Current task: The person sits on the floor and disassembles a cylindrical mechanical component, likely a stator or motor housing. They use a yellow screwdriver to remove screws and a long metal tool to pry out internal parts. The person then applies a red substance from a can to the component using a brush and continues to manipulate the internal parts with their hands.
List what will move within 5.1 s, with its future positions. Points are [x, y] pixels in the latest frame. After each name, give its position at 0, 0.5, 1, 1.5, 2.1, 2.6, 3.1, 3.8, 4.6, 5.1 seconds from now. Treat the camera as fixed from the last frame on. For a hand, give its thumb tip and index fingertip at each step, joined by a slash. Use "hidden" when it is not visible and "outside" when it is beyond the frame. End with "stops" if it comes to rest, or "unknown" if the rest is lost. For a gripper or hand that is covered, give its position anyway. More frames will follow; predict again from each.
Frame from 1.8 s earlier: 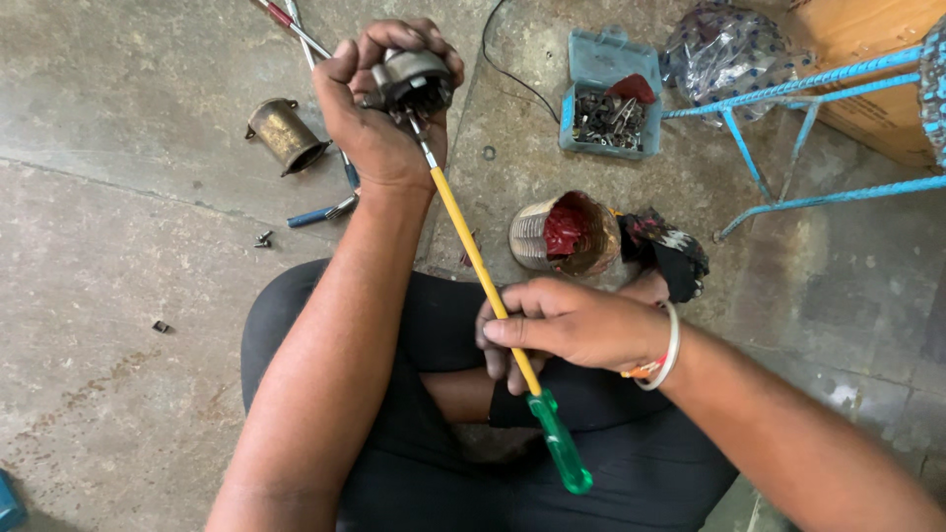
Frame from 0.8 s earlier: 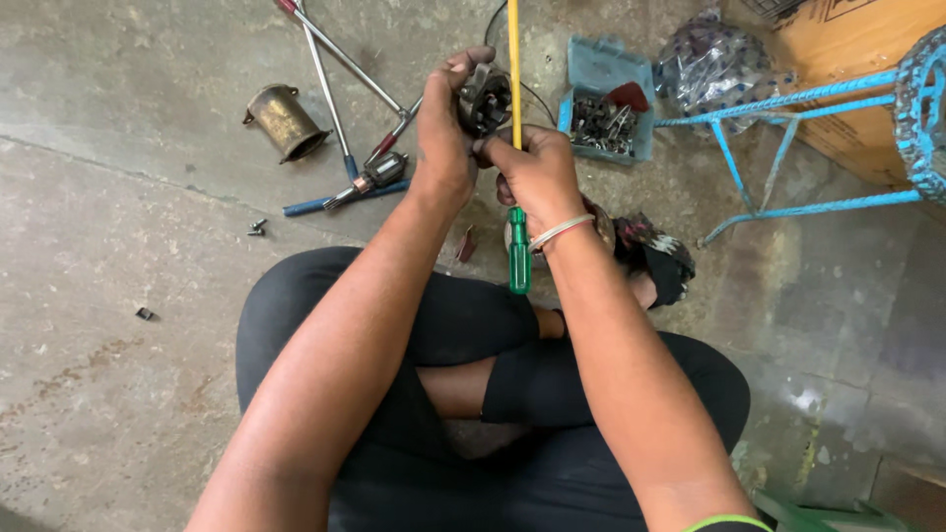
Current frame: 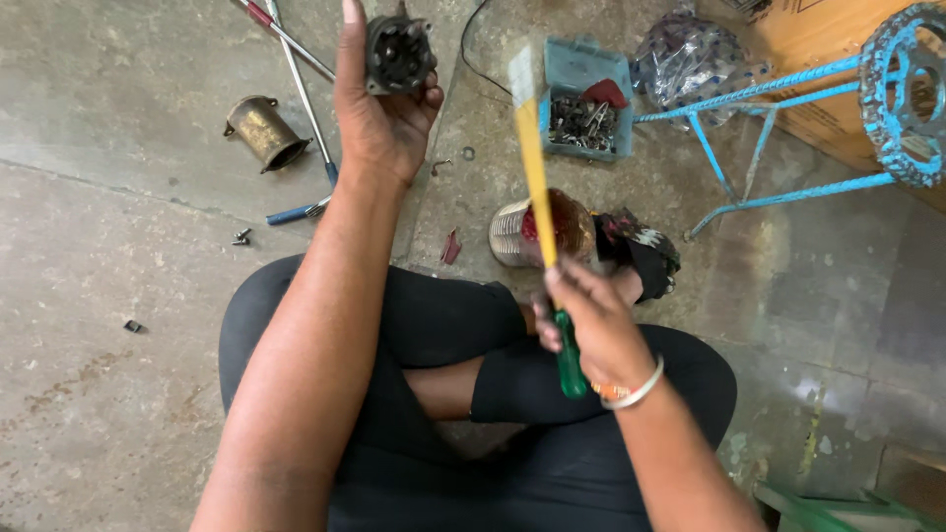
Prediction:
round metal motor end housing: [398, 55] [384, 73] [381, 69] [393, 72] [399, 81] [402, 84] [415, 90] stops
yellow screwdriver with green handle: [544, 222] [469, 258] [469, 262] [479, 243] [488, 245] [543, 210] [602, 165] [597, 142] [598, 150] [597, 153]
left hand: [343, 20]/[410, 36] [321, 22]/[387, 25] [349, 32]/[382, 36] [362, 43]/[391, 42] [363, 55]/[389, 51] [362, 54]/[392, 55] [380, 67]/[400, 64] [381, 66]/[409, 67] [386, 66]/[419, 67] [381, 61]/[423, 66]
right hand: [548, 276]/[533, 247] [494, 374]/[498, 314] [525, 357]/[489, 321] [518, 345]/[519, 298] [542, 347]/[538, 299] [566, 248]/[581, 258] [605, 175]/[625, 155] [595, 158]/[631, 133] [588, 168]/[631, 129] [587, 175]/[620, 137]

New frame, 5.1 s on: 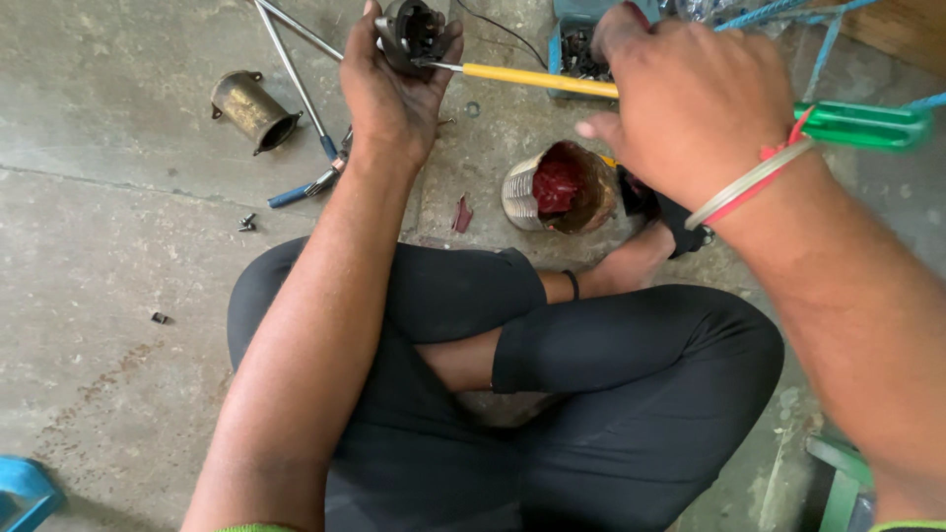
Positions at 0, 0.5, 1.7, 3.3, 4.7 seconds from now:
round metal motor end housing: [412, 37] [432, 64] [469, 74] [405, 10] [546, 48]
yellow screwdriver with green handle: [612, 90] [688, 151] [648, 160] stops
tin can of red grease: [557, 189] [557, 189] [557, 189] outside outside
left hand: [364, 10]/[412, 10] [433, 27]/[425, 26] [409, 34]/[485, 30] outside outside/[562, 14]
right hand: [601, 118]/[639, 67] [681, 174]/[700, 173] [685, 117]/[687, 100] outside [356, 82]/[355, 41]

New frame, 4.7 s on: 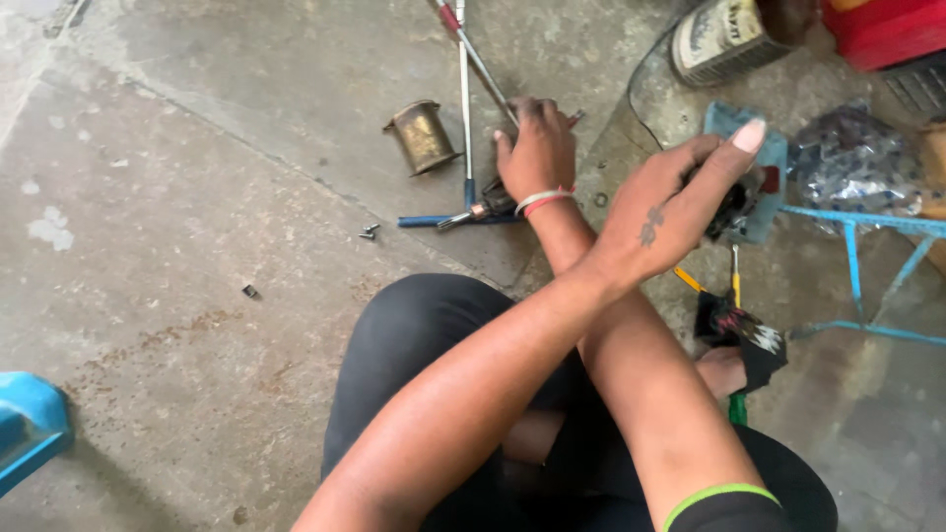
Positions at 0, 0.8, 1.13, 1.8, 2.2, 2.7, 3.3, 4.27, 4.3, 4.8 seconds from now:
round metal motor end housing: [733, 199] [598, 46] [511, 52] [533, 40] [553, 57] [550, 56] [541, 53] [633, 117] [632, 115] [618, 96]
T-handle socket wrench with red bands: [485, 72] [706, 247] [690, 290] [640, 276] [644, 272] [643, 280] [625, 288] [618, 327] [619, 326] [641, 328]
left hand: [748, 138]/[749, 174] [542, 10]/[599, 15] [459, 12]/[535, 35] [480, 8]/[561, 4] [512, 8]/[585, 19] [510, 4]/[587, 17] outside/[576, 25] [618, 61]/[677, 86] [619, 60]/[677, 86] [595, 43]/[668, 65]
right hand: [497, 132]/[514, 99] [860, 375]/[709, 286] [730, 417]/[701, 355] [695, 384]/[663, 333] [701, 370]/[682, 371] [699, 376]/[662, 339] [674, 405]/[648, 407] [615, 424]/[591, 413] [618, 427]/[590, 414] [642, 430]/[608, 405]

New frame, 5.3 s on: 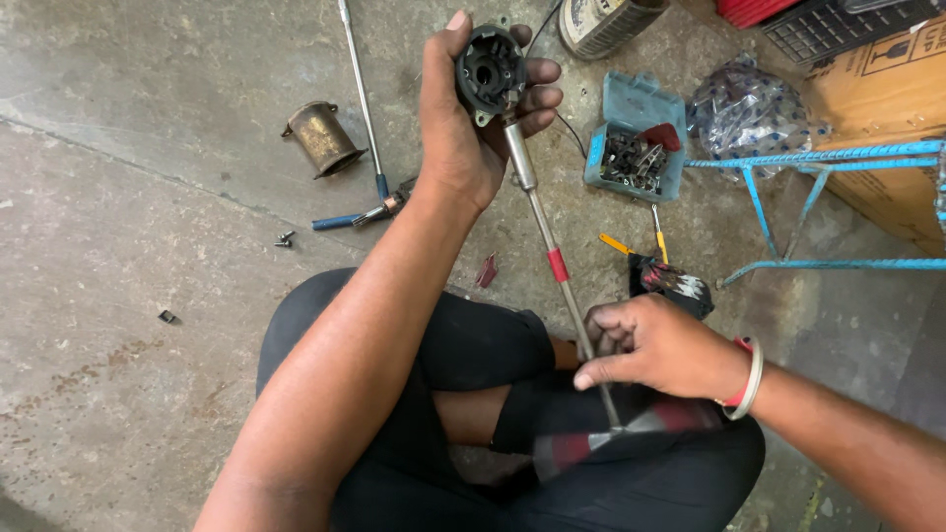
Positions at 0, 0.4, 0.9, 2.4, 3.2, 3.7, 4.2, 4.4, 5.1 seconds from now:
round metal motor end housing: [491, 71] [487, 70] [476, 73] [567, 169] [521, 123] [503, 127] [523, 145] [532, 159] [536, 163]
T-handle socket wrench with red bands: [565, 288] [576, 272] [599, 237] [677, 303] stops
dark brush holder plate: hidden hidden hidden hidden hidden hidden [533, 150] [542, 165] [546, 167]
left hand: [451, 23]/[527, 34] [448, 29]/[518, 35] [435, 38]/[497, 37] [557, 129]/[581, 143] [491, 82]/[516, 96] [491, 87]/[516, 102] [505, 103]/[545, 119] [519, 113]/[562, 135] [514, 128]/[559, 123]
right hand: [600, 381]/[614, 368] [600, 351]/[608, 340] [619, 283]/[619, 293] [575, 205]/[559, 199] [536, 221]/[532, 215] [543, 210]/[544, 209] [540, 208]/[557, 195] [537, 212]/[562, 203] [547, 207]/[555, 199]

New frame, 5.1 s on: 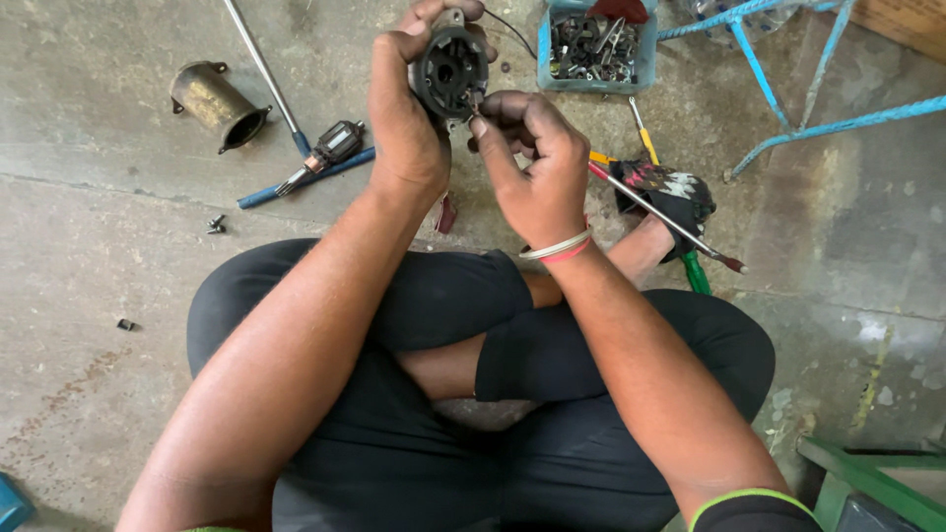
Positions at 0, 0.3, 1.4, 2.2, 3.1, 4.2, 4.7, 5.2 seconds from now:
round metal motor end housing: [451, 72] [443, 81] [470, 93] [422, 60] [413, 47] [397, 35] [384, 30] [372, 25]
dark brush holder plate: [449, 72] [441, 81] [479, 96] [526, 80] [497, 182] [570, 56] [599, 54] [633, 45]
left hand: [410, 33]/[464, 13] [402, 32]/[460, 23] [424, 23]/[486, 45] [393, 1]/[431, 27] outside outside outside outside
right hand: [480, 124]/[487, 113] [472, 133]/[483, 123] [476, 136]/[482, 109] [569, 85]/[553, 80] [492, 148]/[499, 138] [615, 53]/[552, 60] [654, 53]/[598, 33] [684, 46]/[639, 49]

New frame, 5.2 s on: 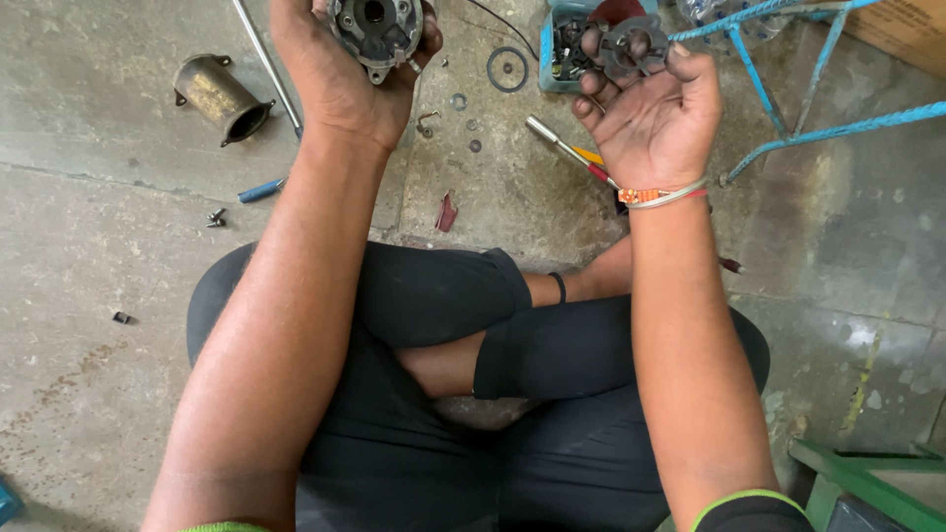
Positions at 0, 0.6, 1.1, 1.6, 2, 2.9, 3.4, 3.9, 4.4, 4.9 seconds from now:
round metal motor end housing: [377, 22] [397, 28] [395, 22] [459, 40] [472, 62] [473, 72] [475, 78] [465, 81] stops
dark brush holder plate: [634, 49] [615, 60] [562, 97] [485, 164] stops
left hand: outside outside outside outside [430, 15]/[468, 11] [435, 29]/[476, 11] [441, 31]/[478, 15] [424, 42]/[471, 33] [431, 23]/[464, 24] [433, 24]/[465, 26]
right hand: [683, 51]/[639, 53] [666, 56]/[616, 54] [595, 70]/[559, 82] [493, 116]/[489, 109] [481, 124]/[488, 118] [489, 120]/[489, 110] [490, 125]/[498, 116] [485, 123]/[504, 113] [478, 126]/[481, 120] [480, 129]/[483, 127]

